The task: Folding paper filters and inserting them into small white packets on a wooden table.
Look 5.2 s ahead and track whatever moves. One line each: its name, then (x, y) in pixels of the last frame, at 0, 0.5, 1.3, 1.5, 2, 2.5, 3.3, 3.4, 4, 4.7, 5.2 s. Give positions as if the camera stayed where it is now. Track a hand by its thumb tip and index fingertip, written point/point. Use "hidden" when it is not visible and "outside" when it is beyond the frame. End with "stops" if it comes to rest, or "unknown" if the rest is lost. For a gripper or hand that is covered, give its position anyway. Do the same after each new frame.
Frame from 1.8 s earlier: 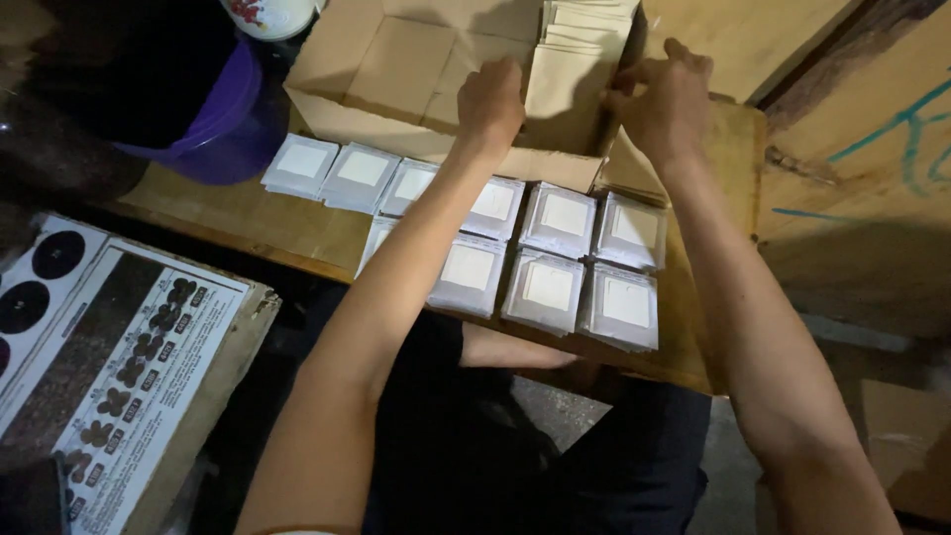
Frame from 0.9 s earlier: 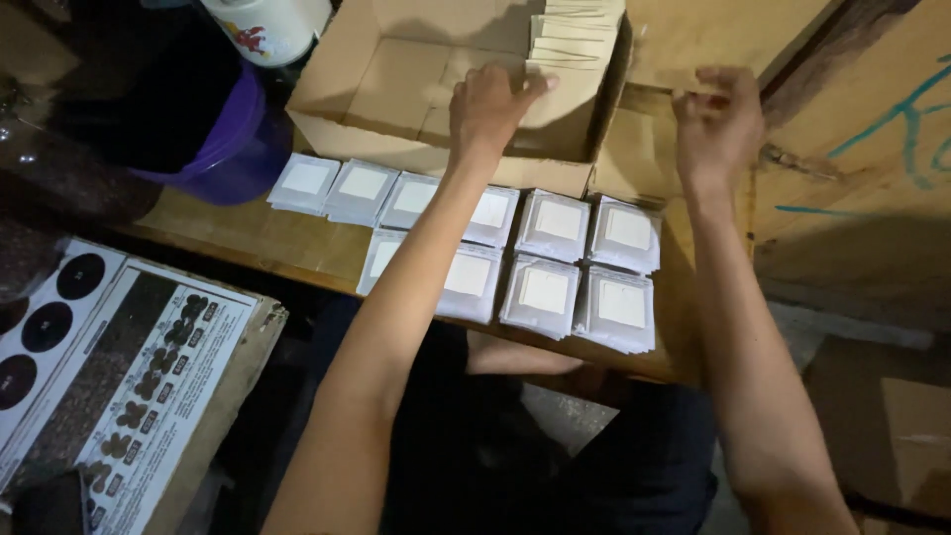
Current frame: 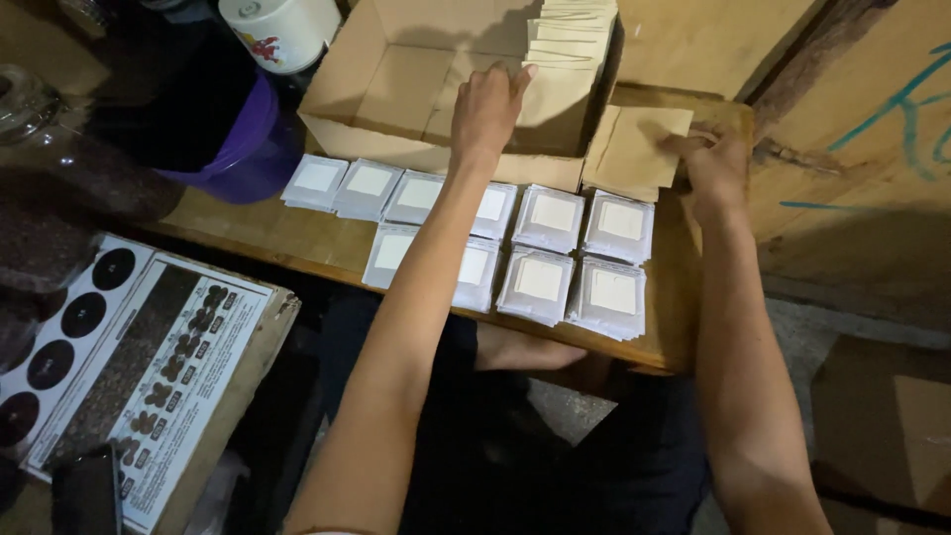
brown paper envelope: (645, 146) (681, 120) (657, 88) (637, 91) (610, 116) (545, 147) (511, 189) (512, 189) (534, 156) (556, 149) (571, 133)
left hand: (534, 71)/(510, 100) (539, 71)/(513, 99) (540, 56)/(513, 54) (542, 54)/(524, 31) (549, 67)/(530, 44) (499, 169)/(499, 173) (495, 202)/(491, 197) (493, 204)/(490, 197) (497, 183)/(495, 175) (516, 176)/(517, 171) (520, 177)/(519, 158)
right hand: (659, 134)/(685, 128) (704, 103)/(700, 123) (668, 84)/(687, 64) (656, 87)/(684, 59) (650, 81)/(650, 88) (601, 134)/(624, 106) (556, 167)/(577, 139) (558, 168)/(579, 149) (573, 153)/(588, 153) (596, 128)/(598, 126) (619, 113)/(609, 123)

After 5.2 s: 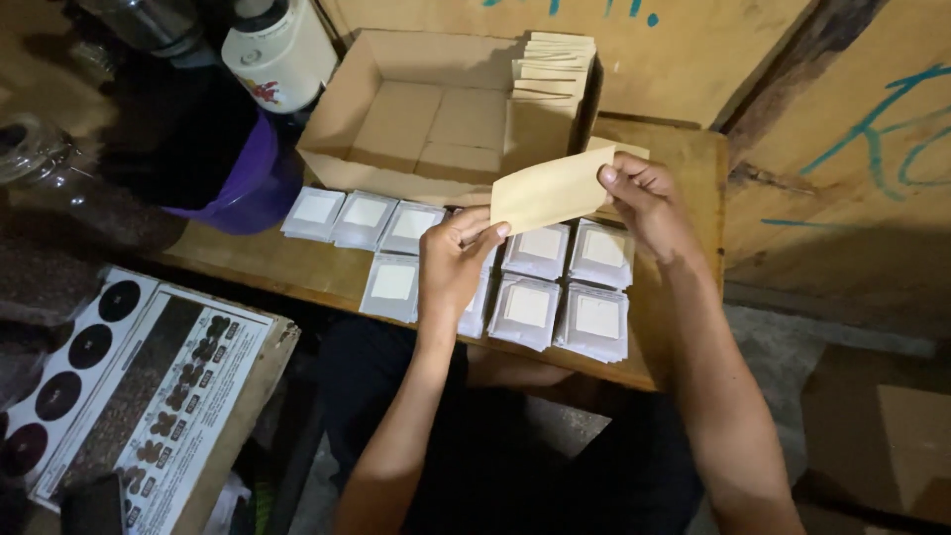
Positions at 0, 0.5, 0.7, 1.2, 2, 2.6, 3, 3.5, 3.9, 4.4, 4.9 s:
brown paper envelope: (553, 190) (543, 206) (552, 192) (529, 158) (471, 205) (466, 237) (474, 251) (476, 255) (489, 259) (496, 266) (511, 273)
white filter packet: (596, 318) (596, 318) (596, 318) (596, 318) (596, 318) (596, 318) (596, 318) (605, 324) (632, 301) (593, 282) (580, 290)
left hand: (508, 226)/(507, 208) (501, 203)/(502, 193) (520, 231)/(517, 210) (507, 205)/(442, 178) (484, 178)/(415, 183) (461, 225)/(420, 217) (458, 239)/(422, 230) (456, 241)/(426, 227) (476, 250)/(450, 238) (468, 255)/(456, 243) (479, 260)/(458, 241)
right hand: (595, 172)/(587, 180) (580, 178)/(579, 197) (593, 169)/(587, 180) (559, 206)/(551, 167) (557, 203)/(552, 190) (624, 175)/(628, 175) (584, 322)/(627, 320) (594, 337)/(634, 308) (634, 308)/(630, 302) (587, 301)/(611, 284) (572, 297)/(578, 294)

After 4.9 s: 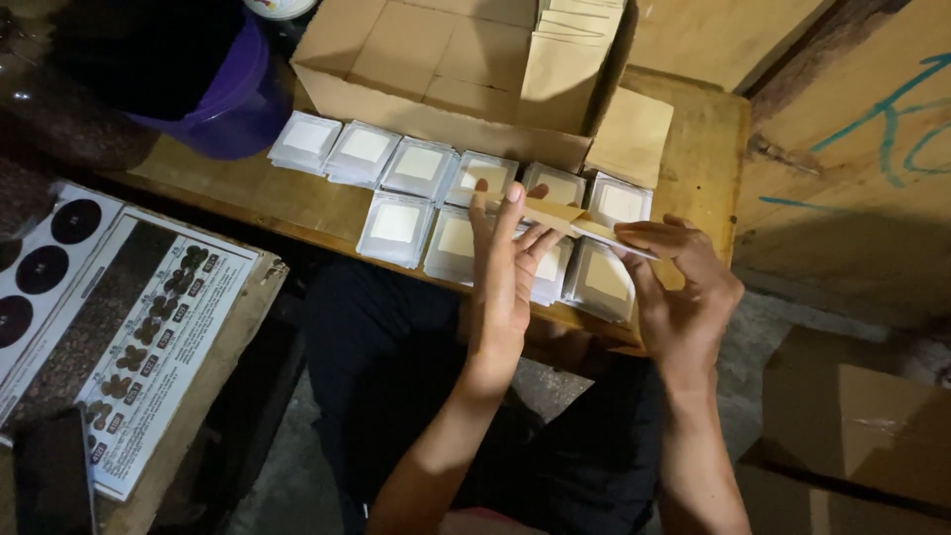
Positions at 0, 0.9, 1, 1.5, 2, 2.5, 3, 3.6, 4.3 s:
brown paper envelope: (541, 214) (549, 225) (549, 224) (596, 199) (608, 215) (609, 178) (632, 199) (650, 238) (614, 202)
left hand: (515, 193)/(479, 177) (537, 200)/(483, 193) (531, 201)/(485, 190) (510, 181)/(544, 186) (578, 197)/(577, 198) (582, 226)/(575, 209) (591, 273)/(586, 227) (588, 294)/(588, 246) (574, 206)/(575, 182)
right hand: (611, 243)/(621, 239) (605, 263)/(608, 236) (607, 267)/(608, 238) (620, 216)/(641, 194) (616, 233)/(637, 210) (621, 236)/(641, 201) (634, 258)/(661, 219) (665, 275)/(691, 243) (636, 246)/(651, 234)

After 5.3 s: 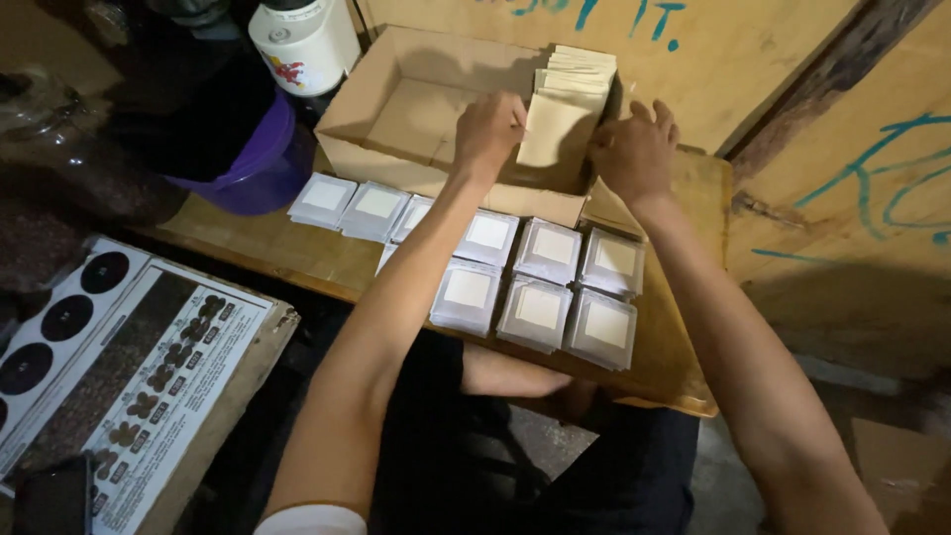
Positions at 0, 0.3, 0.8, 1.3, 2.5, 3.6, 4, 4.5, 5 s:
brown paper envelope: (608, 207) (608, 207) (608, 207) (608, 207) (608, 207) (659, 183) (672, 148) (587, 180) (563, 200)
left hand: (516, 128)/(522, 135) (518, 139)/(519, 144) (515, 141)/(519, 144) (503, 139)/(514, 135) (518, 157)/(530, 122) (545, 106)/(533, 91) (580, 120)/(566, 100) (567, 202)/(549, 216) (536, 205)/(528, 203)
right hand: (598, 144)/(593, 152) (593, 154)/(595, 154) (583, 159)/(613, 144) (575, 140)/(605, 113) (578, 154)/(603, 109) (669, 175)/(679, 180) (677, 160)/(687, 139) (627, 173)/(636, 168) (608, 191)/(624, 165)

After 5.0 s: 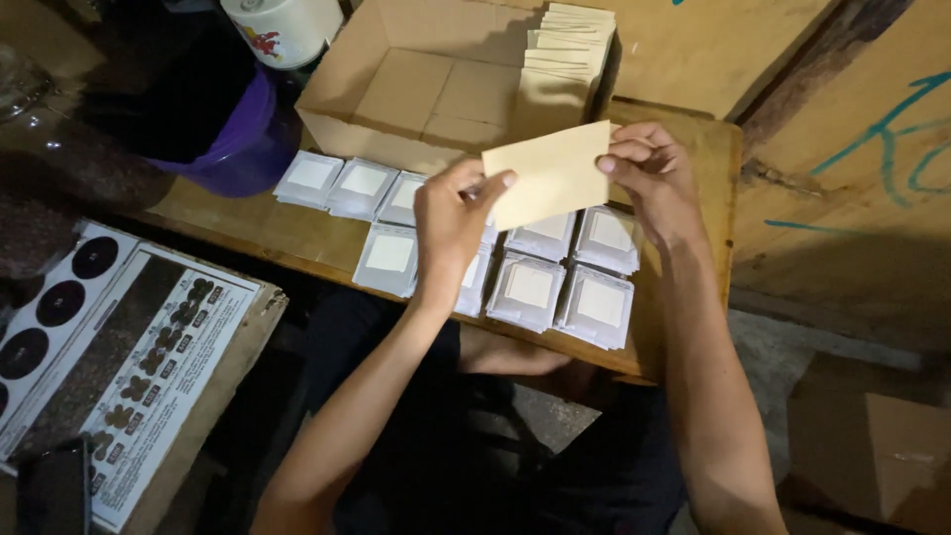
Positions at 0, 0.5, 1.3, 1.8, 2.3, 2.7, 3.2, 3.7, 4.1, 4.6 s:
brown paper envelope: (547, 174) (549, 178) (542, 188) (540, 183) (564, 161) (555, 170) (564, 167) (559, 167) (570, 147) (578, 120)
left hand: (513, 180)/(505, 178) (529, 208)/(517, 189) (516, 212)/(508, 197) (509, 205)/(502, 192) (532, 192)/(523, 186) (520, 184)/(508, 179) (532, 197)/(520, 183) (500, 157)/(515, 164) (526, 185)/(516, 156) (512, 170)/(468, 131)
right hand: (593, 163)/(610, 134) (596, 167)/(622, 153) (582, 181)/(609, 156) (579, 188)/(591, 170) (598, 167)/(604, 159) (593, 165)/(604, 160) (608, 165)/(611, 158) (613, 158)/(607, 158) (632, 146)/(626, 147) (632, 142)/(628, 133)

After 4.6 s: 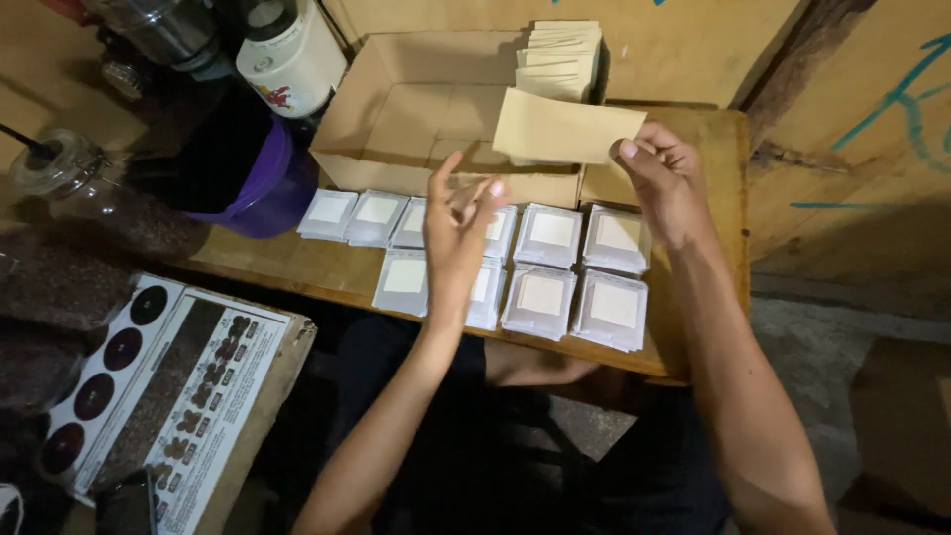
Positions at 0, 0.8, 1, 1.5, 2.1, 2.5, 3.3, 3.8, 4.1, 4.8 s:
brown paper envelope: (568, 129) (491, 188) (481, 189) (469, 211) (470, 226) (466, 234) (487, 248) (505, 253) (512, 261) (523, 262)
white filter packet: (614, 308) (614, 308) (614, 308) (614, 308) (614, 308) (604, 308) (633, 294) (615, 261) (597, 278) (581, 286)
left hand: (503, 185)/(461, 153) (510, 195)/(433, 157) (495, 189)/(426, 158) (459, 212)/(413, 192) (460, 223)/(418, 205) (453, 233)/(413, 216) (455, 241)/(437, 224) (469, 241)/(462, 242) (481, 239)/(466, 237) (494, 246)/(469, 232)
right hand: (619, 145)/(615, 136) (516, 234)/(501, 196) (526, 223)/(516, 190) (615, 146)/(603, 145) (636, 305)/(662, 298) (593, 324)/(641, 304) (645, 291)/(650, 284) (602, 279)/(644, 245) (586, 285)/(606, 275) (571, 291)/(572, 273)

